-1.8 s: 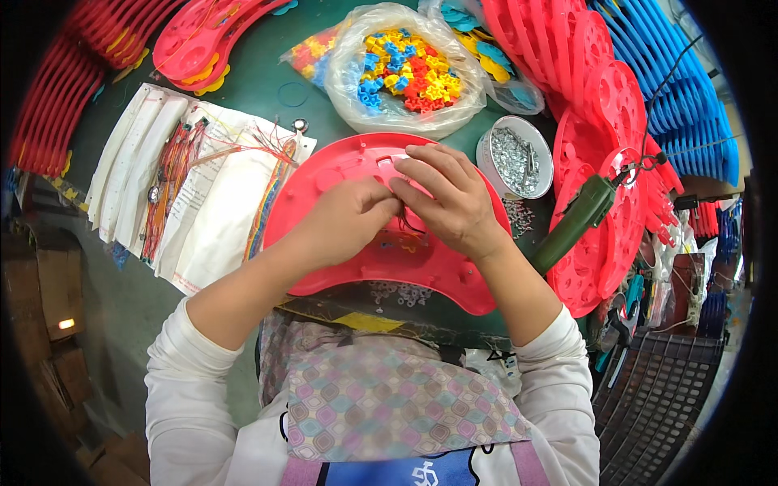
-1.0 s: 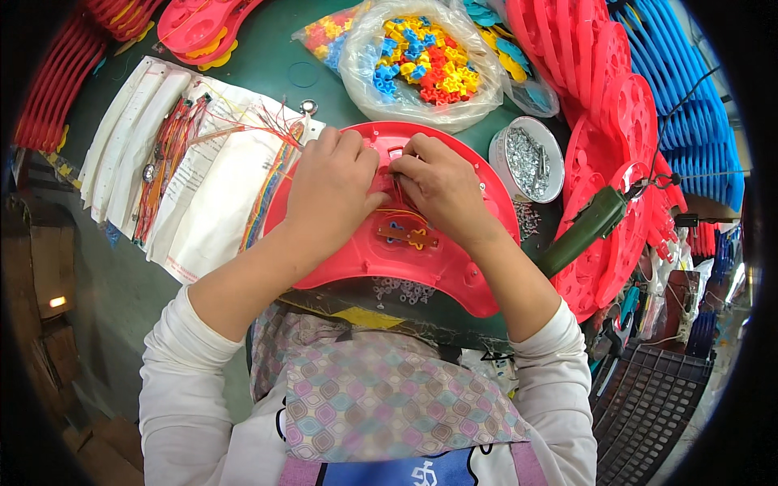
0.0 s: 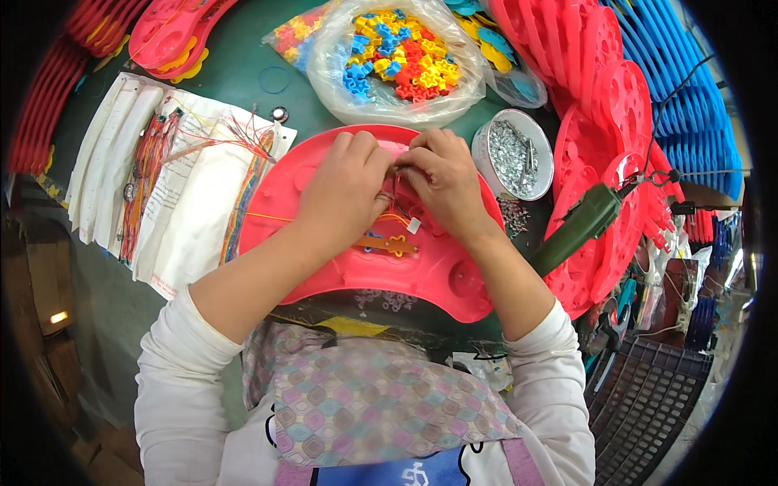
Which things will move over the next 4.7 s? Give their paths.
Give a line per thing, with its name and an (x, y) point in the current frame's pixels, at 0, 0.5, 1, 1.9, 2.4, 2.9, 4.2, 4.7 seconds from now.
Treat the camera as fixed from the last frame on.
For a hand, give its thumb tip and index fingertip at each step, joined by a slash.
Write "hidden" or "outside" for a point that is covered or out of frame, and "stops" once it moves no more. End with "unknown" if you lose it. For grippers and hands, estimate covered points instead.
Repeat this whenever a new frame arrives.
red crescent plastic toy panel: (371, 219) (371, 219) (378, 214) outside outside stops
yellow plastic flower: hidden hidden hidden hidden hidden (496, 72) (275, 250) hidden
blue plastic flower: hidden hidden hidden hidden hidden (474, 39) (380, 151) (380, 151)
blue plastic flower: hidden hidden hidden hidden hidden (514, 34) (474, 287) (474, 287)
brown circuit strip with wires: (385, 245) (383, 239) (379, 241) (194, 7) outside outside hidden hidden
left hand: (378, 196)/(383, 168) (378, 193)/(393, 167) (254, 220)/(247, 201) (138, 43)/(143, 40) outside (441, 86)/(426, 62) (268, 290)/(278, 276) (355, 286)/(375, 284)
right hand: (402, 170)/(402, 161) (428, 196)/(429, 185) (425, 210)/(427, 198) (474, 94)/(480, 84) (484, 63)/(484, 32) (495, 59)/(504, 36) (529, 288)/(549, 282) (634, 267)/(646, 255)

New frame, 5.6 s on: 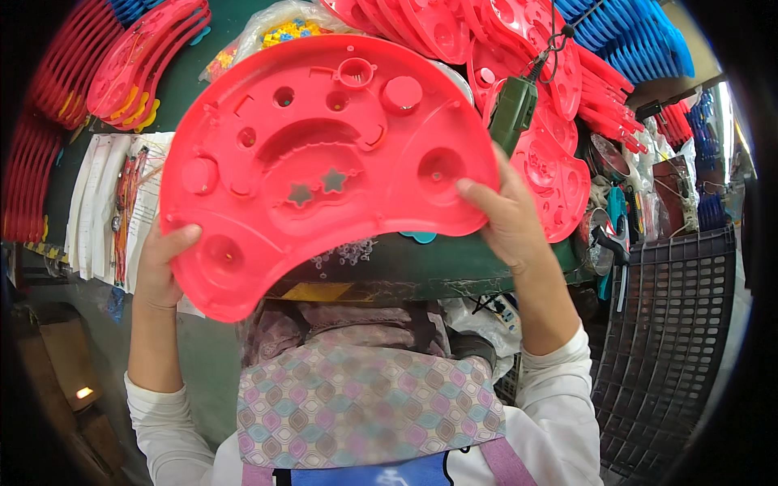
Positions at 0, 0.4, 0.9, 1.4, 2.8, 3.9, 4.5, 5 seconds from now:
red crescent plastic toy panel: (322, 160) (327, 181) (336, 189) (325, 195) stops
left hand: (188, 227)/(201, 188) (231, 230)/(221, 202) (235, 239)/(217, 212) (240, 239)/(216, 218) (287, 81)/(279, 75) (313, 234)/(309, 225) (310, 255)/(307, 249) (327, 275)/(323, 271)
right hand: (456, 184)/(461, 133) (433, 208)/(443, 184) (434, 209)/(447, 180) (439, 217)/(454, 168) (333, 76)/(338, 62) (341, 234)/(338, 209) (344, 299)/(337, 287) (369, 227)/(364, 213)

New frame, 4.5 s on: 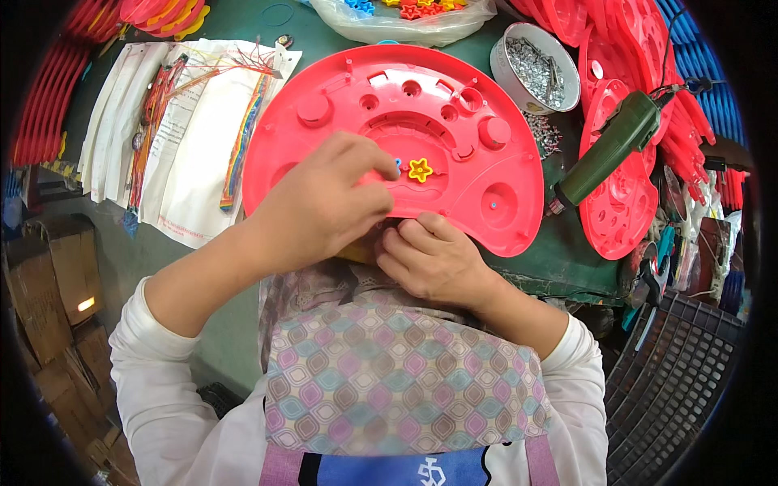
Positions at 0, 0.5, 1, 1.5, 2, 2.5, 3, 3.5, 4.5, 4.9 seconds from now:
brown circuit strip with wires: hidden hidden hidden hidden hidden hidden hidden hidden (397, 147) (288, 56)
left hand: (375, 212)/(374, 204) (385, 236)/(383, 231) (385, 188)/(387, 179) (377, 169)/(381, 158) (375, 166)/(377, 157) (378, 166)/(375, 157) (335, 106)/(333, 83) (202, 69)/(195, 66) (377, 169)/(368, 153) (273, 111)/(267, 86)
right hand: (396, 265)/(392, 251) (449, 194)/(451, 178) (424, 176)/(425, 164) (421, 171)/(424, 162) (424, 167)/(430, 147) (441, 169)/(446, 155) (450, 170)/(454, 152) (304, 95)/(294, 53) (610, 157)/(650, 154) (583, 150)/(610, 146)

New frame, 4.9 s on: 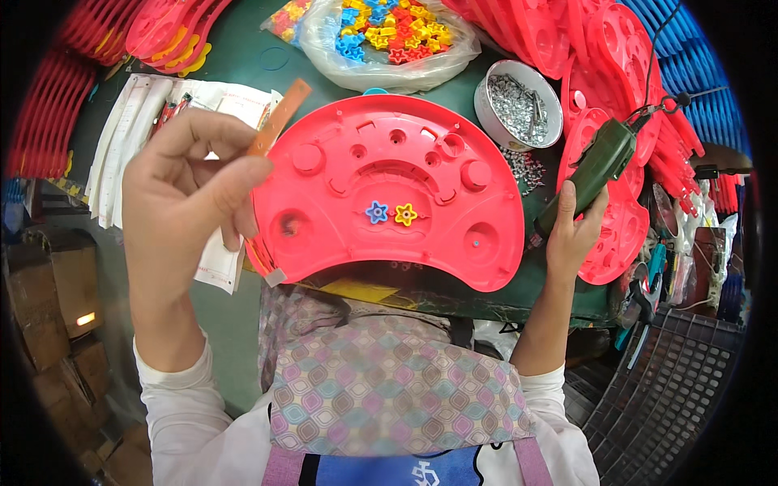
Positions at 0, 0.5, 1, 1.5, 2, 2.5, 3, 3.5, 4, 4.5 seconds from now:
red crescent plastic toy panel: (389, 190) (389, 190) (389, 190) (397, 180) (395, 181) (395, 181) (395, 181) (395, 181) (395, 181) (399, 170)
brown circuit strip with wires: (278, 119) (397, 213) (400, 209) (407, 206) (412, 209) (410, 209) (402, 208) (403, 208) (408, 208) (414, 194)
green electric screwdriver: (588, 176) (584, 181) (587, 269) (540, 304) (556, 256) (551, 249) (537, 241) (541, 240) (553, 240) (532, 278)
left hand: (268, 171)/(261, 147) (378, 220)/(379, 205) (385, 213)/(383, 201) (396, 208)/(396, 199) (399, 234)/(404, 218) (395, 220)/(398, 207) (395, 211)/(389, 204) (396, 214)/(394, 204) (397, 212)/(394, 203) (398, 201)/(400, 190)
right hand: (564, 182)/(594, 173) (555, 198)/(589, 182) (647, 300)/(594, 185) (540, 375)/(524, 222) (603, 337)/(558, 159) (569, 357)/(535, 156) (531, 294)/(489, 140) (542, 328)/(497, 139) (606, 347)/(514, 131) (540, 342)/(491, 199)

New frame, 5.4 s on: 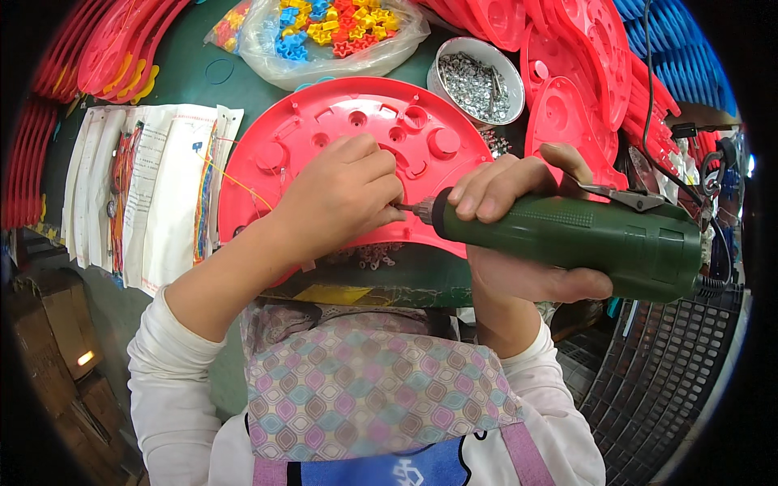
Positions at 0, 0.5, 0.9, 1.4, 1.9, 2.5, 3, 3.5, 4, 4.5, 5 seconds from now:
red crescent plastic toy panel: (359, 170) (358, 170) (358, 170) (358, 170) (354, 160) (347, 159) stops
brown circuit strip with wires: hidden hidden hidden (392, 194) (387, 182) (357, 181) (357, 181) (357, 181) (357, 181) (343, 183) (343, 182)
green electric screwdriver: (568, 238) (557, 220) (558, 219) (544, 206) (547, 232) (474, 285) (536, 272) (531, 266) (532, 262) (464, 169) (471, 184)
left hand: (391, 214)/(390, 200) (386, 206)/(387, 193) (389, 205)/(387, 194) (384, 204)/(379, 193) (381, 188)/(377, 176) (334, 228)/(322, 215) (354, 250)/(342, 242) (351, 247)/(343, 239) (350, 258)/(344, 253) (329, 196)/(316, 188) (329, 197)/(316, 190)
right hand: (610, 324)/(552, 129) (590, 317)/(528, 125) (584, 316)/(521, 126) (552, 265)/(481, 114) (603, 326)/(515, 120) (464, 348)/(439, 183) (591, 357)/(539, 167) (588, 358)/(509, 150) (566, 363)/(474, 144) (475, 251)/(394, 72) (491, 278)/(403, 76)

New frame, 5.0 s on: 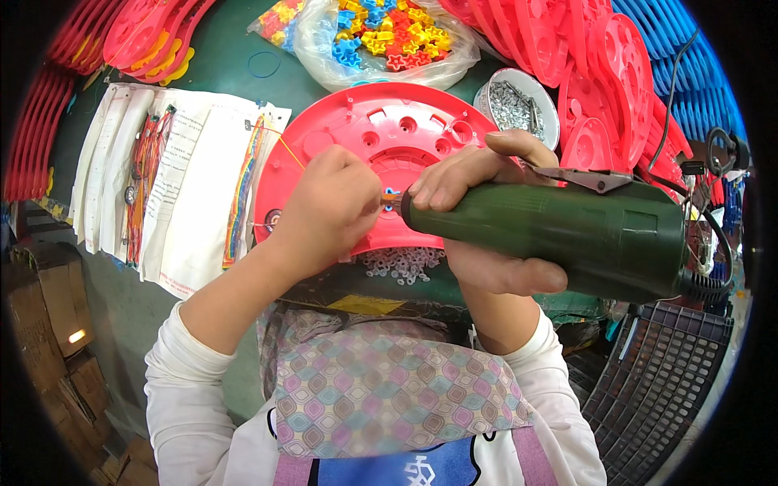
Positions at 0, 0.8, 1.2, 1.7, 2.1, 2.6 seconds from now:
green electric screwdriver: (545, 231) (551, 209) (605, 273) (559, 227) (484, 182) (508, 179)
left hand: (373, 210)/(366, 203) (376, 212)/(373, 205) (429, 308)/(429, 301) (285, 223)/(285, 212) (373, 149)/(366, 118) (380, 149)/(385, 116)
right hand: (554, 307)/(488, 117) (582, 293)/(482, 95) (642, 337)/(583, 186) (623, 247)/(480, 170) (492, 180)/(404, 163) (522, 178)/(439, 158)

